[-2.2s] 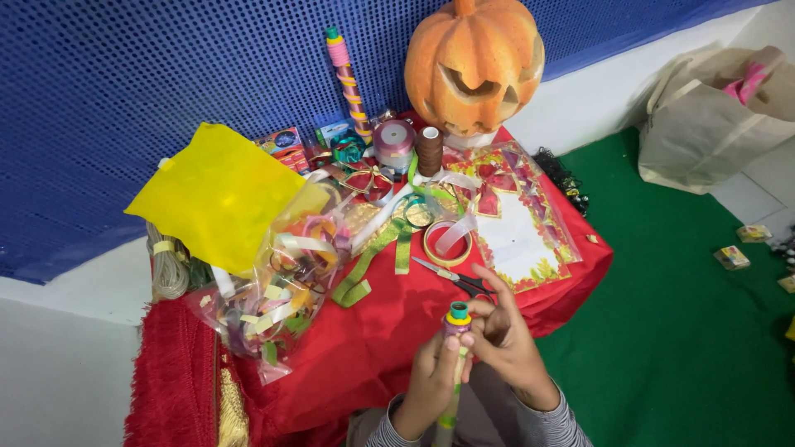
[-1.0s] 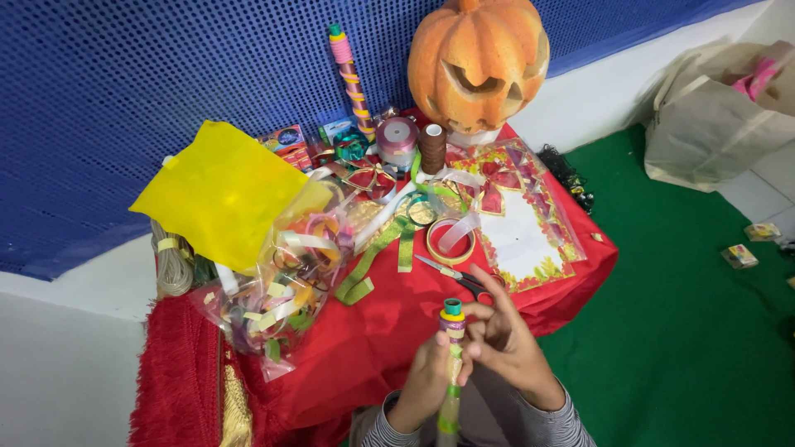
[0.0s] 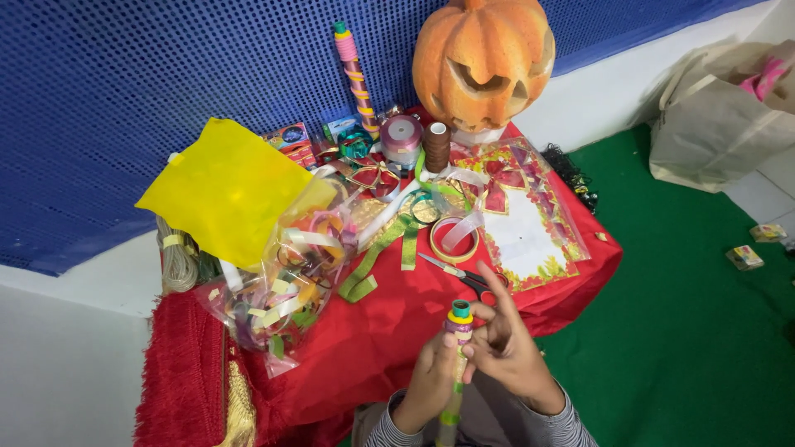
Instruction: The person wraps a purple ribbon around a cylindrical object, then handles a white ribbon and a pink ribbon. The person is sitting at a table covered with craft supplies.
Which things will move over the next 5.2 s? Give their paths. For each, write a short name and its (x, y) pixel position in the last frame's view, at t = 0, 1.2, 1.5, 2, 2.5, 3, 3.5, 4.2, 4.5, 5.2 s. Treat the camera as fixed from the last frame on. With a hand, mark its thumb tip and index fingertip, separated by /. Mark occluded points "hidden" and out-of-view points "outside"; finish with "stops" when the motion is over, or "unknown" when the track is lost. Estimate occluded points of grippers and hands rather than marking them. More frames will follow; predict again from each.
cream tube wrapped with green and purple ribbon: (456, 371) (423, 337) (432, 347) (433, 350) (426, 353) (410, 339) (409, 300) (401, 289) stops
left hand: (452, 332)/(470, 363) (382, 305)/(422, 287) (372, 307)/(397, 275) (402, 308)/(414, 316) (385, 312)/(393, 279) (383, 306)/(385, 288) (400, 296)/(405, 270) (392, 266)/(382, 255) (402, 267)/(381, 260) (399, 266)/(380, 260)
right hand: (459, 348)/(483, 266) (435, 363)/(441, 345) (446, 367)/(436, 347) (451, 362)/(426, 356) (444, 365)/(418, 363) (421, 360)/(408, 347) (406, 318)/(399, 303) (410, 326)/(409, 284) (406, 321)/(411, 286) (403, 320)/(408, 281)

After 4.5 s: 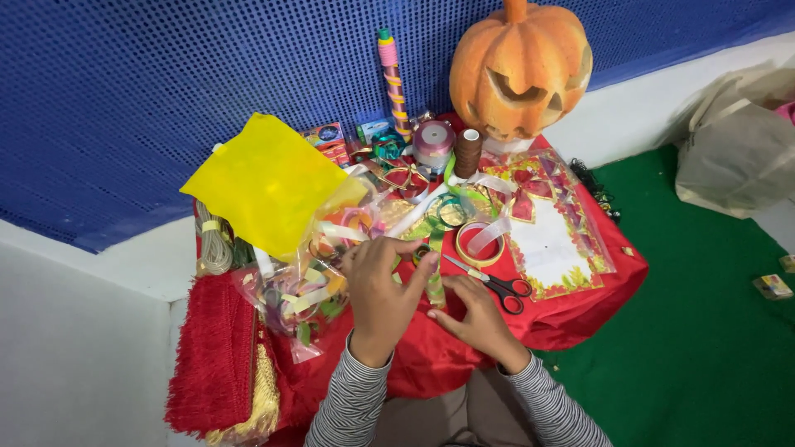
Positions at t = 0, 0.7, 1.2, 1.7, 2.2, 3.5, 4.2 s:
left hand: (437, 257)/(418, 250) (434, 257)/(416, 250) (441, 258)/(420, 250) (440, 260)/(422, 252) (439, 258)/(424, 249) (420, 255)/(401, 252) (420, 251)/(404, 254)
right hand: (430, 315)/(437, 281) (427, 314)/(435, 276) (429, 309)/(433, 290) (441, 305)/(432, 284) (443, 306)/(434, 283) (443, 309)/(449, 297) (449, 306)/(457, 293)

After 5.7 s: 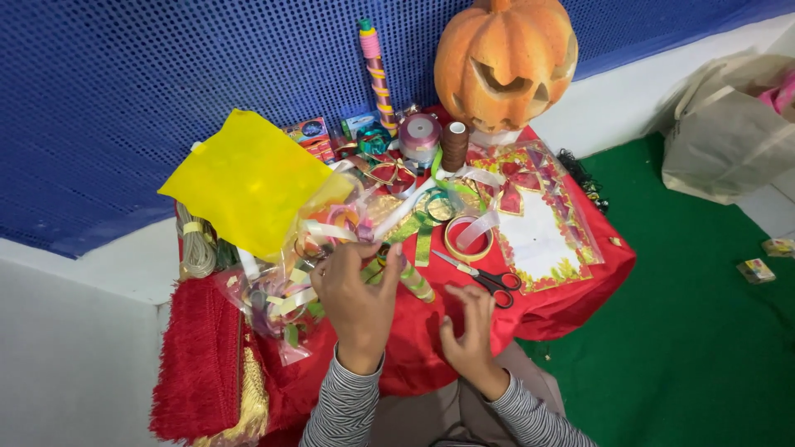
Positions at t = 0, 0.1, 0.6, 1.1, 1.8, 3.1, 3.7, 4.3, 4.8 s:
left hand: (397, 249)/(375, 255) (398, 250)/(377, 255) (393, 250)/(372, 261) (389, 250)/(369, 262) (392, 251)/(373, 263) (407, 259)/(385, 260) (412, 261)/(390, 262) (396, 256)/(377, 260) (398, 257)/(378, 266)
right hand: (449, 317)/(448, 289) (438, 320)/(430, 290) (434, 318)/(442, 284) (434, 316)/(451, 279) (421, 323)/(428, 285) (434, 297)/(436, 292) (435, 297)/(437, 293) (434, 301)/(438, 297) (427, 299)/(435, 292)

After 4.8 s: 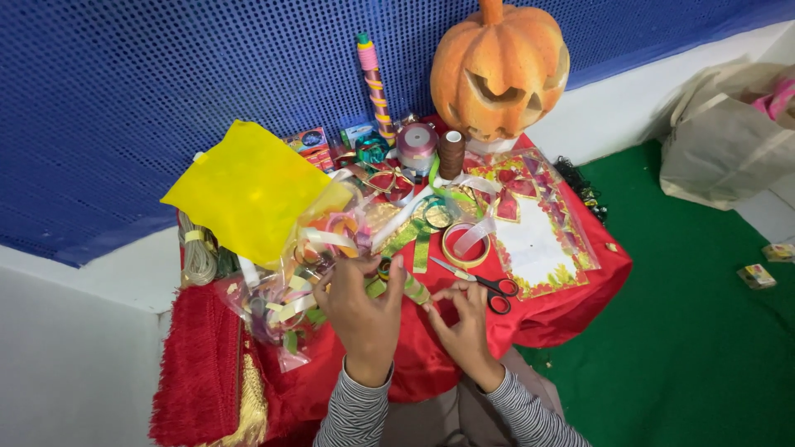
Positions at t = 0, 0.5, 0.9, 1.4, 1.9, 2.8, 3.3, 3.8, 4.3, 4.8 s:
cream tube wrapped with green and purple ribbon: (409, 284) (413, 287) (405, 283) (415, 285) (419, 288) (428, 284) (407, 294) (380, 310) (379, 312) (364, 331)
left hand: (397, 262)/(377, 271) (406, 265)/(385, 270) (396, 261)/(374, 272) (406, 261)/(382, 264) (424, 263)/(395, 267) (442, 262)/(416, 263) (391, 274)/(387, 255) (374, 313)/(334, 279) (355, 317)/(324, 290) (335, 352)/(284, 327)
right hand: (427, 305)/(435, 297) (427, 303)/(432, 292) (435, 301)/(430, 294) (446, 306)/(440, 296) (435, 307)/(442, 300) (436, 308)/(444, 293) (517, 306)/(525, 293) (489, 329)/(494, 309) (488, 320)/(489, 307) (464, 288)/(471, 271)

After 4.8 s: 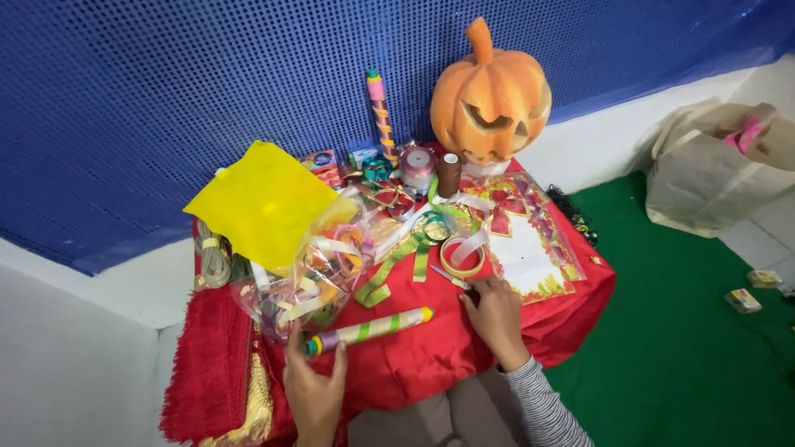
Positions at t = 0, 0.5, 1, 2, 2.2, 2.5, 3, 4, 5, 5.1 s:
cream tube wrapped with green and purple ribbon: (370, 329) (380, 330) (388, 328) stops
left hand: (343, 348)/(297, 323) (348, 352)/(321, 324) (353, 352)/(331, 324) (357, 354)/(334, 332) stops
right hand: (462, 296)/(469, 281) (462, 283)/(464, 278) (471, 282)/(468, 282) (604, 264)/(607, 261) (601, 266)/(603, 259) (595, 262)/(601, 261) (601, 260)/(601, 259) (595, 263)/(597, 256) (597, 260)/(603, 256) (602, 258)/(606, 255)

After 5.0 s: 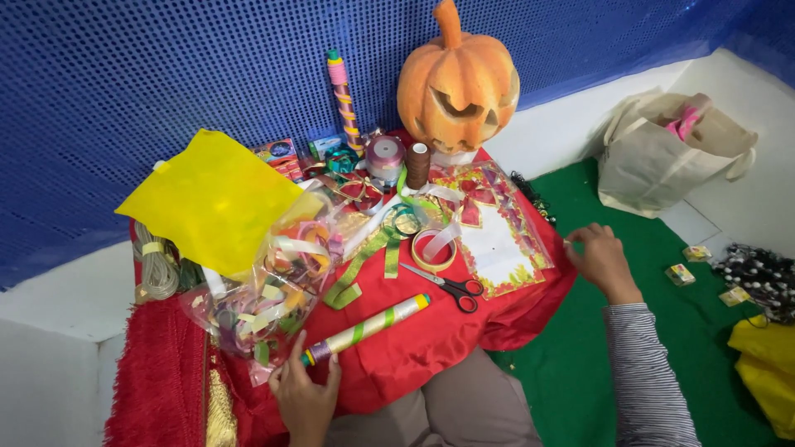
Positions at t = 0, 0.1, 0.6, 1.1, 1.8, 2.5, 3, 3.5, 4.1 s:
cream tube wrapped with green and purple ribbon: (366, 328) (367, 328) (366, 328) (364, 328) (361, 330) (375, 305) (365, 298) (359, 303) (359, 303)
pale pinkish-white ribbon: (441, 241) (441, 241) (441, 241) (441, 241) (441, 241) (431, 217) (442, 228) (430, 261) (425, 277)
left hand: (334, 359)/(303, 335) (333, 359)/(303, 336) (333, 358)/(301, 335) (334, 358)/(301, 337) (329, 359)/(300, 334) (346, 332)/(327, 314) (334, 335)/(317, 318) (401, 329)/(384, 299) (419, 326)/(413, 324)
right hand: (564, 246)/(569, 242) (568, 244)/(572, 241) (553, 247)/(554, 248) (557, 244)/(552, 247) (531, 230)/(531, 228) (433, 247)/(433, 254) (449, 246)/(447, 249) (442, 300)/(437, 297) (432, 321)/(432, 320)

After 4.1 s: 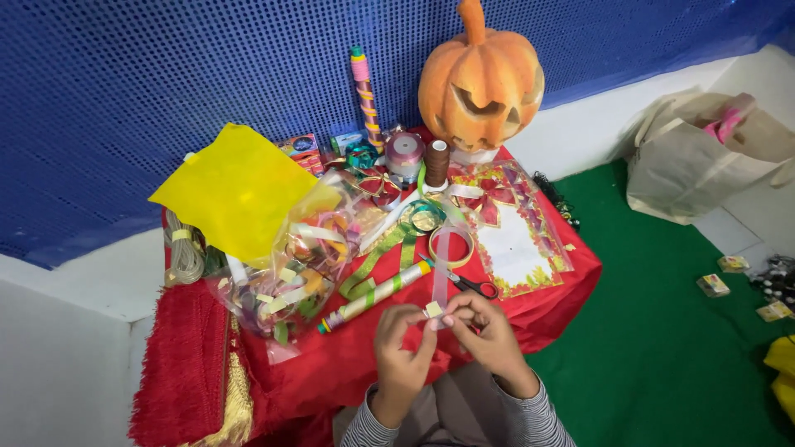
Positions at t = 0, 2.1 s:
pale pinkish-white ribbon: (441, 273) (366, 355)
right hand: (446, 317)/(446, 315) (470, 290)/(472, 287)

